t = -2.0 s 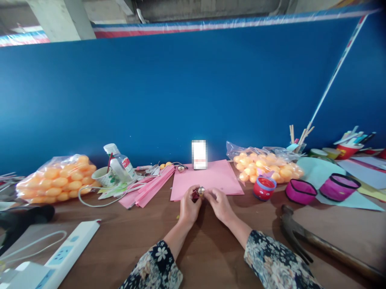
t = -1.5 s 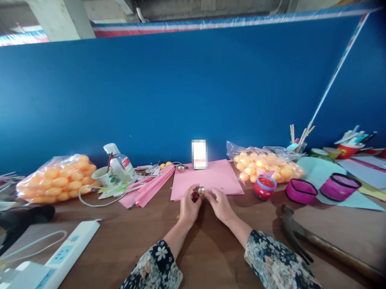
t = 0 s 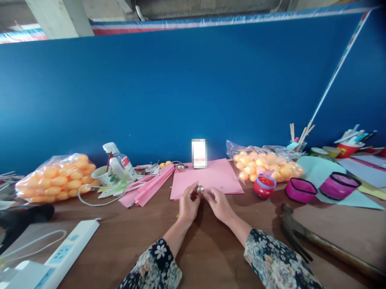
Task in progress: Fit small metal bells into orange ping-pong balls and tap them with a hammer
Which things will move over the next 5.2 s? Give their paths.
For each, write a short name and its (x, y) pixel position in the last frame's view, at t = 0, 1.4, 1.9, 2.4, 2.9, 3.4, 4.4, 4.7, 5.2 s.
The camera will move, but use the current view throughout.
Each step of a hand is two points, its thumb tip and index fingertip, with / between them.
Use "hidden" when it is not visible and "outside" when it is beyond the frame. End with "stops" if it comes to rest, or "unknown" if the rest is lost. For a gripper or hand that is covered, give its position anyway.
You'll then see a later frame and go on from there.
right hand: (205, 193)/(204, 196) (204, 193)/(204, 197) (205, 193)/(204, 197) (204, 193)/(205, 198) (205, 193)/(205, 197) (204, 194)/(203, 189) stops

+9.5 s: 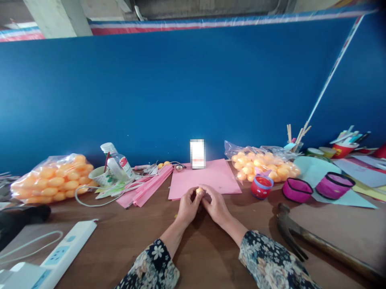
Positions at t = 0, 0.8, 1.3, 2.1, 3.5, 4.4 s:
left hand: (203, 192)/(204, 189) (200, 191)/(204, 191) (204, 193)/(204, 189) (202, 192)/(205, 194) (197, 189)/(199, 183) (197, 189)/(197, 183)

